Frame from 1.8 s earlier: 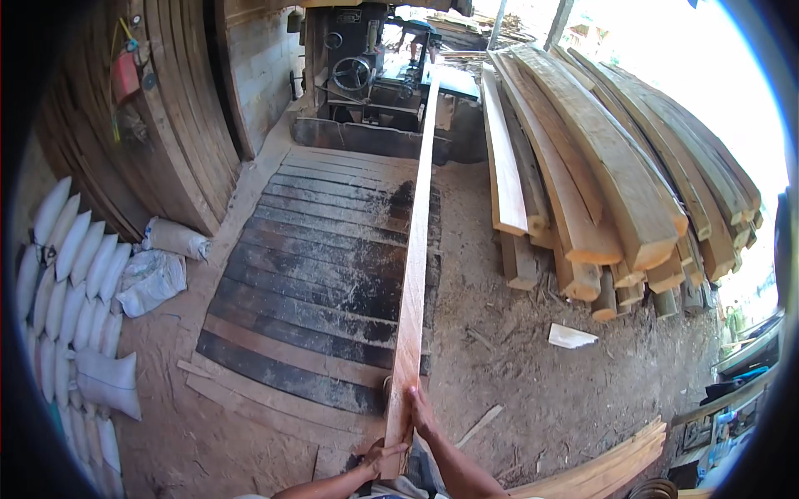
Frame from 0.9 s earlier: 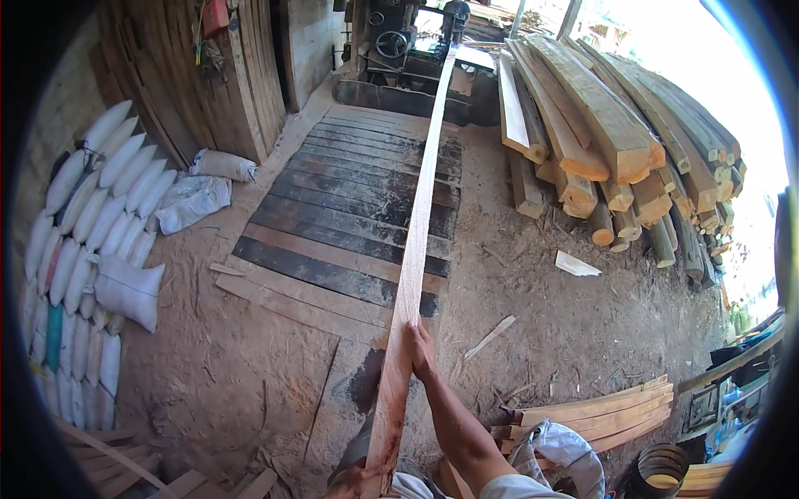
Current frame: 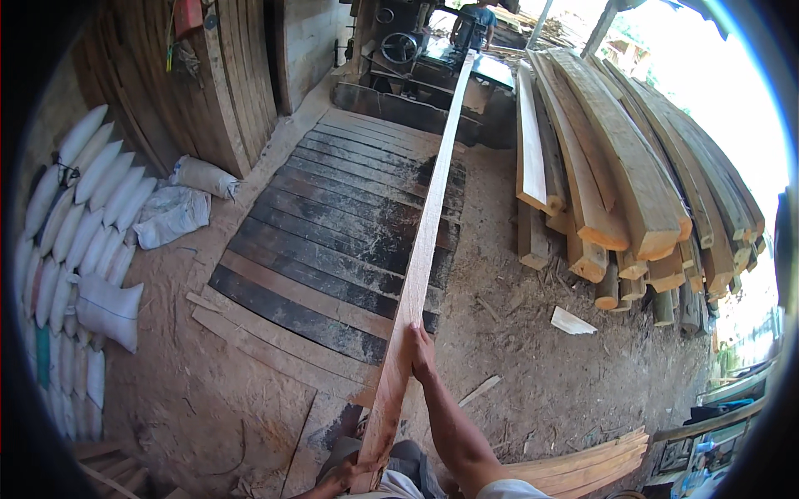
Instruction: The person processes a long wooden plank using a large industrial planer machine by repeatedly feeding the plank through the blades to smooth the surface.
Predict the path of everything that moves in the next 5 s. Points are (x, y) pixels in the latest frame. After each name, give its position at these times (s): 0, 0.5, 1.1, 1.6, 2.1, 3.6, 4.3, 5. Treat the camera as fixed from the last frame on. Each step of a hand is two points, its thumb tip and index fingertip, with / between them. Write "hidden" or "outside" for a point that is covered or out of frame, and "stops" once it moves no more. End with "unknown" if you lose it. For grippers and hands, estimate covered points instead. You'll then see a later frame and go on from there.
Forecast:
long narrow wooden plank: (422, 256) (432, 197) (451, 129) (457, 100) (462, 79) (485, 47) stops
left hand: (377, 467)/(376, 453) (396, 378)/(395, 374) (425, 243)/(424, 250) (440, 171)/(439, 179) (446, 126)/(445, 135) (454, 118)/(448, 123) (454, 134)/(447, 134) (393, 172)/(391, 177)
right hand: (414, 325)/(413, 319) (432, 242)/(427, 246) (448, 160)/(445, 164) (454, 122)/(456, 129) (457, 99)/(460, 105) (461, 116)/(460, 121) (480, 163)/(480, 171) (492, 215)/(495, 230)

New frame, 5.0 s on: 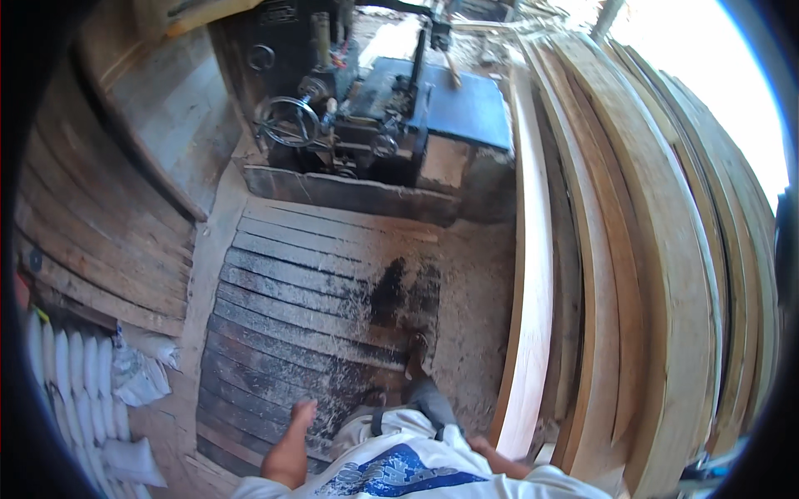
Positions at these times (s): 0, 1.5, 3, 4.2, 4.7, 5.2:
long wide pale wooden plank: (533, 256) (513, 290) (465, 274) (455, 468) outside outside
left hand: (318, 401)/(317, 411) (456, 440)/(440, 442) (429, 444)/(425, 434) outside outside outside
right hand: (460, 435)/(463, 444) (519, 452)/(498, 439) (469, 416)/(463, 416) outside outside outside

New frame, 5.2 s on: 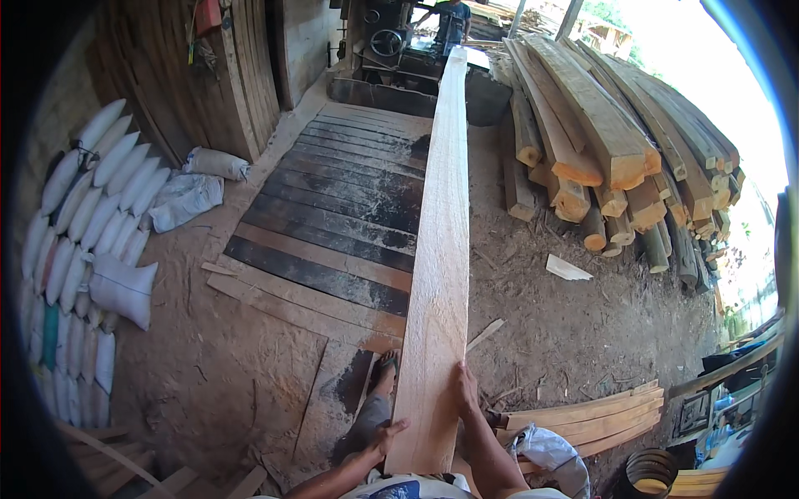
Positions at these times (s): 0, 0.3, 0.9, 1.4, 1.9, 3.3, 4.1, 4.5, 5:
long wide pale wooden plank: (442, 256) (443, 248) (447, 205) (446, 184) (446, 168) (451, 116) (452, 90) (451, 77) (455, 67)
left hand: (406, 421)/(406, 419) (418, 421)/(410, 424) (428, 368)/(421, 376) (430, 331)/(423, 343) (432, 296)/(428, 307) (441, 197)/(438, 210) (442, 136)/(439, 147) (445, 112)/(440, 123) (447, 93)/(444, 102)
right hand: (460, 363)/(457, 361) (461, 357)/(459, 355) (468, 305)/(464, 310) (465, 276)/(461, 279) (463, 260)/(460, 265) (467, 167)/(464, 177) (464, 120)/(463, 129) (462, 100)/(461, 109) (463, 82)/(463, 91)

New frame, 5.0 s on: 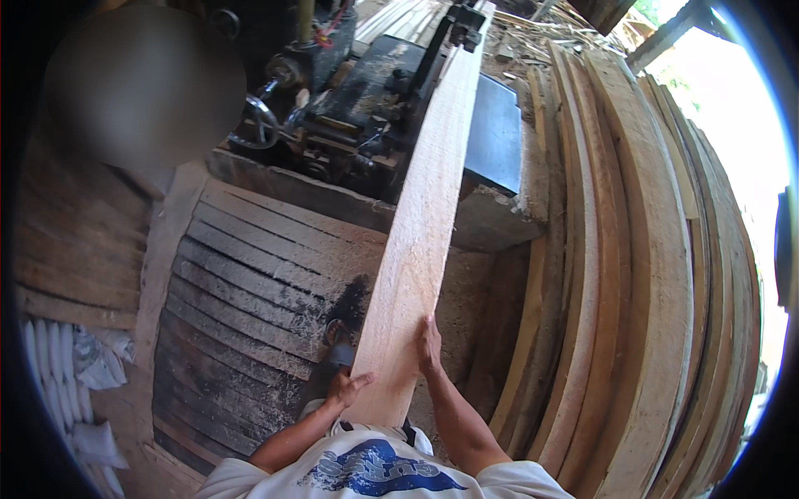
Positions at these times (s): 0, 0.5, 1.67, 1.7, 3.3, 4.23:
long wide pale wooden plank: (428, 212) (442, 165) (465, 102) (468, 105) (437, 254) outside
left hand: (373, 379)/(367, 370) (402, 280)/(386, 286) (351, 261)/(340, 277) (341, 273)/(330, 289) (393, 368)/(382, 362) outside
right hand: (429, 316)/(426, 313) (447, 236)/(444, 236) (477, 138)/(473, 140) (483, 135)/(479, 136) (438, 441)/(426, 436) outside

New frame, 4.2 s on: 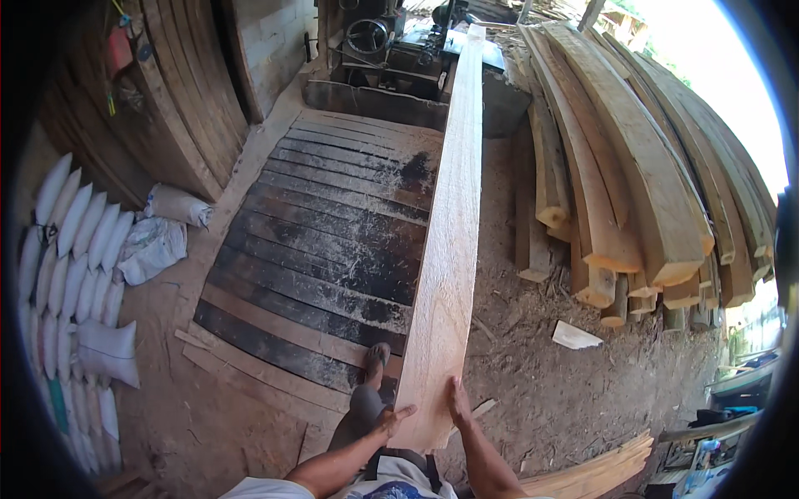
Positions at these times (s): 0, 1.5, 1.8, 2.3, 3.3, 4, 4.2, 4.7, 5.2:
long wide pale wooden plank: (452, 237) (389, 460) (390, 434) (402, 379) (435, 195) (443, 114) (443, 101) (446, 69) (449, 53)
left hand: (414, 409)/(412, 406) outside outside outside (405, 401)/(394, 400) (418, 251)/(409, 258) (424, 196)/(411, 206) (433, 121)/(427, 132) (442, 76)/(439, 87)
right hand: (456, 375)/(452, 370) outside/(404, 497) outside/(404, 490) (422, 465)/(414, 456) (452, 296)/(446, 296) (458, 170)/(454, 179) (457, 143)/(454, 153) (458, 93)/(455, 102) (462, 90)/(461, 95)

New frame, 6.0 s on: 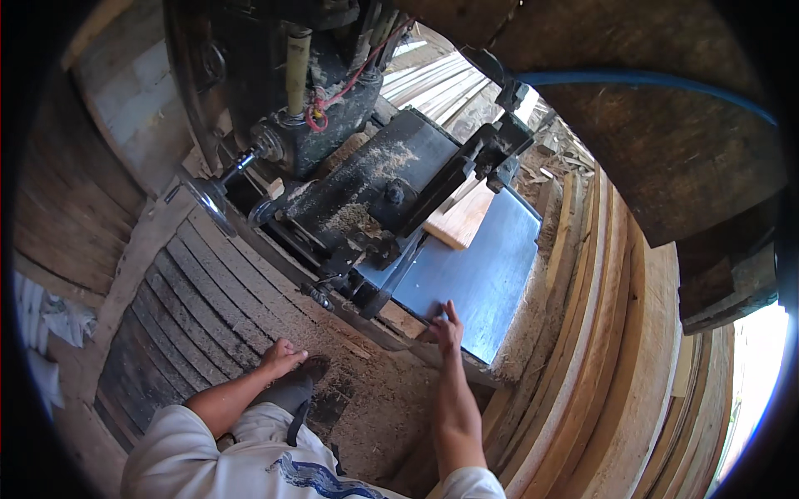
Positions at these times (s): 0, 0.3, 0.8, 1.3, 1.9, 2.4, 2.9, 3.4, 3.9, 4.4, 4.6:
long wide pale wooden plank: (464, 210) (464, 210) (464, 210) (350, 395) outside outside outside hidden outside outside outside
left hand: (305, 353)/(288, 350) (299, 376)/(284, 359) (320, 389)/(306, 384) (284, 498)/(276, 475) outside unknown
right hand: (438, 317)/(450, 301) (376, 432)/(387, 420) outside/(337, 493) outside outside unknown

